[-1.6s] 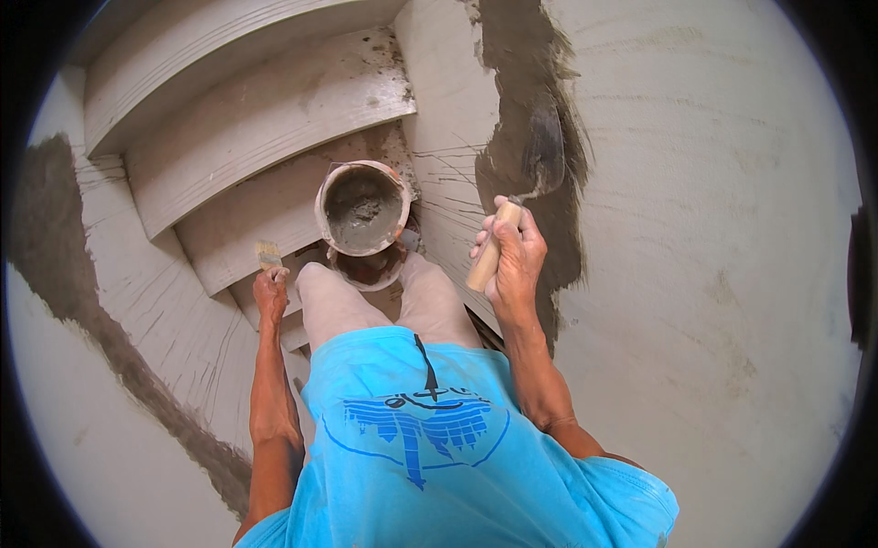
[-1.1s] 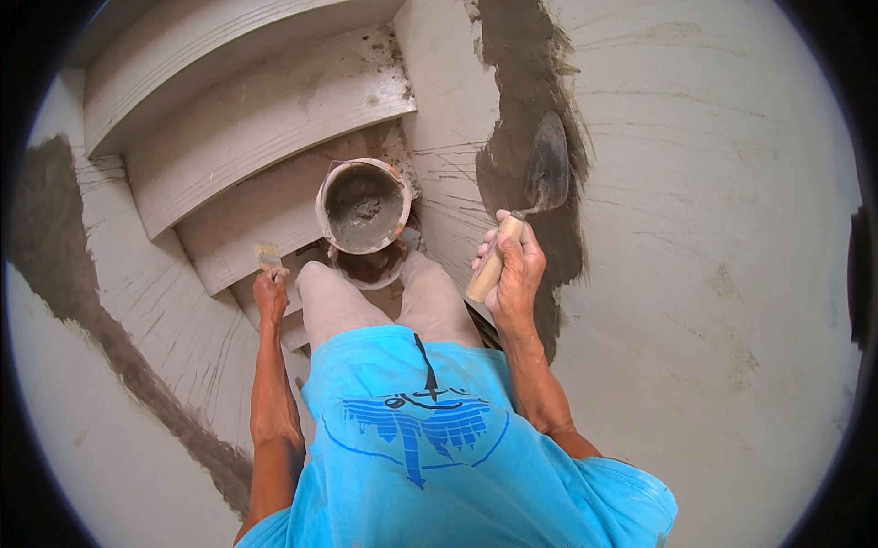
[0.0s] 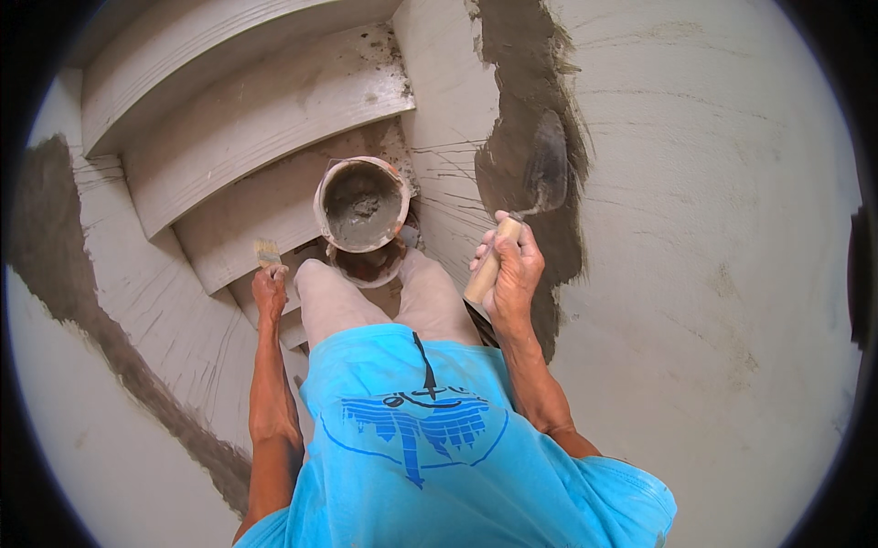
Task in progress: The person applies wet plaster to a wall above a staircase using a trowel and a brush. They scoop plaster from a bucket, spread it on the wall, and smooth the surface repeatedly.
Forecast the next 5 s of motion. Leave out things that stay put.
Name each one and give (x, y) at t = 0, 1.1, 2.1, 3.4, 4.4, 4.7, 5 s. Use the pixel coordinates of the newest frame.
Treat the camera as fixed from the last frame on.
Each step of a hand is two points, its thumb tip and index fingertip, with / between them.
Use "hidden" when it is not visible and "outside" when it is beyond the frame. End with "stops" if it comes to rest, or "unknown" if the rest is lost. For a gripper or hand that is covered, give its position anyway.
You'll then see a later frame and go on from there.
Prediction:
wooden-handled trowel: (525, 212) (518, 177) (515, 181) (508, 182) (524, 202) (517, 187) (530, 219)
right hand: (498, 234)/(497, 215) (495, 200)/(492, 183) (489, 204)/(488, 187) (485, 205)/(485, 187) (497, 219)/(498, 200) (493, 209)/(493, 189) (504, 237)/(506, 215)

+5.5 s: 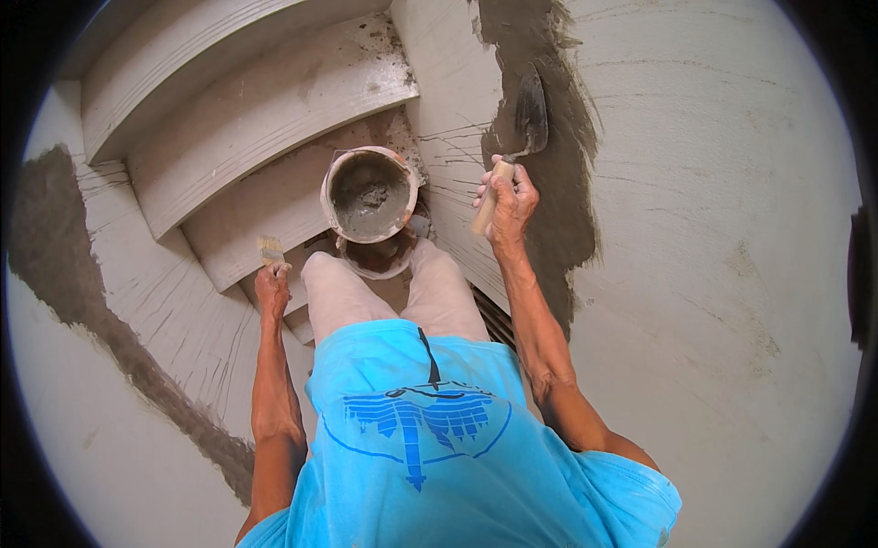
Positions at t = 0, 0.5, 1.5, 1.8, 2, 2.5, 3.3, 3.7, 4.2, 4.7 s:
wooden-handled trowel: (516, 155) (517, 164) (533, 183) (525, 162) (536, 194) (514, 155) (522, 193) (527, 193) (522, 185) (503, 162)
right hand: (496, 178)/(493, 160) (493, 186)/(492, 168) (504, 201)/(505, 182) (501, 185)/(501, 166) (508, 213)/(510, 191) (492, 176)/(490, 158) (499, 213)/(497, 194) (504, 215)/(501, 196) (500, 205)/(498, 189) (484, 183)/(482, 170)

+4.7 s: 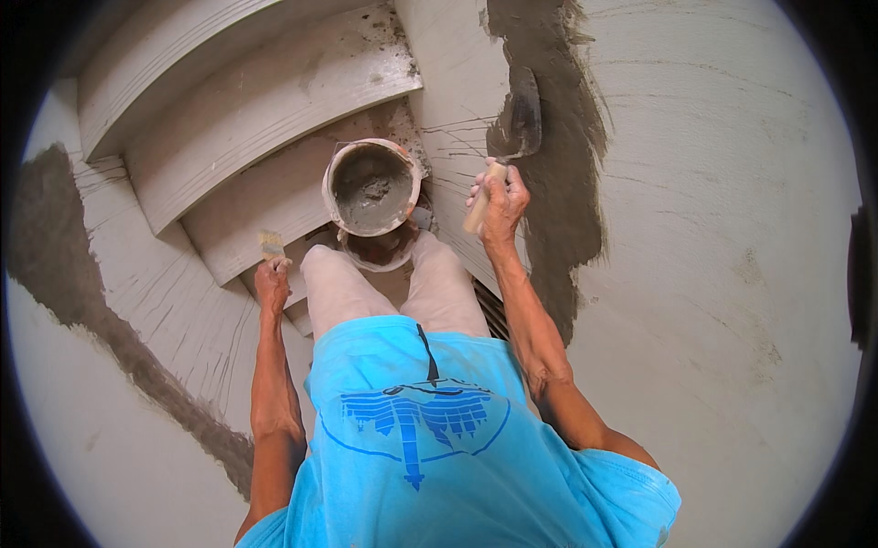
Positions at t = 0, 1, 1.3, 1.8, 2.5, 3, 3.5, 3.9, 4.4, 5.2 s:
wooden-handled trowel: (509, 158) (522, 181) (534, 199) (530, 197) (517, 194) (529, 210) (527, 202) (509, 166) (512, 170) (516, 160)
small paintbrush: (273, 251) (271, 249) (270, 249) (257, 243) (250, 257) (246, 250) (242, 246) (242, 247) (243, 247) (248, 240)
left hand: (286, 259)/(287, 263) (283, 256)/(285, 259) (282, 256)/(284, 260) (267, 251)/(270, 254) (259, 263)/(261, 265) (257, 259)/(259, 261) (256, 253)/(256, 256) (256, 257)/(256, 258) (258, 259)/(257, 260) (260, 251)/(261, 253)
right hand: (489, 179)/(487, 164) (499, 203)/(496, 188) (510, 216)/(509, 199) (509, 217)/(509, 200) (496, 215)/(494, 209) (510, 231)/(506, 225) (509, 221)/(504, 220) (491, 188)/(491, 188) (495, 191)/(492, 194) (500, 180)/(496, 180)

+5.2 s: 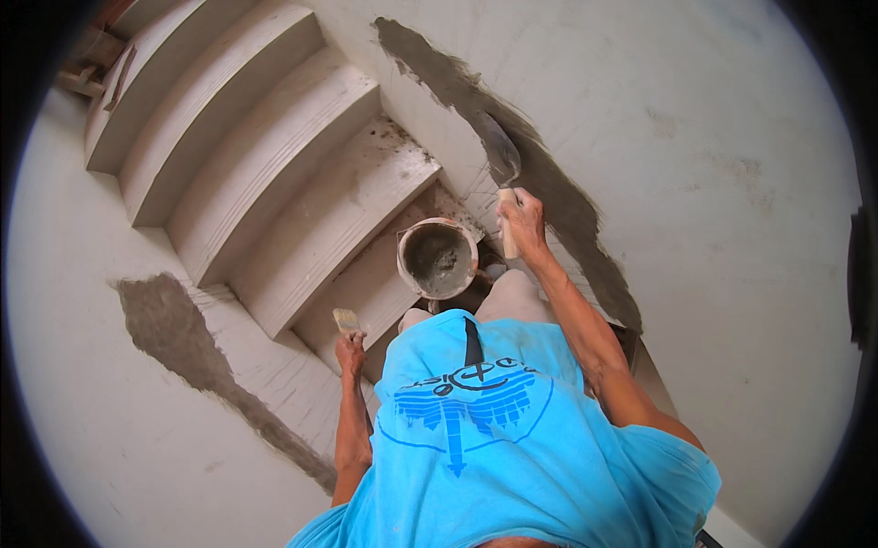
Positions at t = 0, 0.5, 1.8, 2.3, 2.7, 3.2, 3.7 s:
wooden-handled trowel: (506, 182) (496, 175) (499, 178) (502, 195) (510, 192) (503, 179) (515, 198)
right hand: (502, 204)/(502, 206) (491, 198)/(492, 200) (494, 200)/(489, 194) (496, 214)/(493, 215) (503, 211)/(498, 205) (499, 199)/(493, 192) (512, 221)/(506, 211)

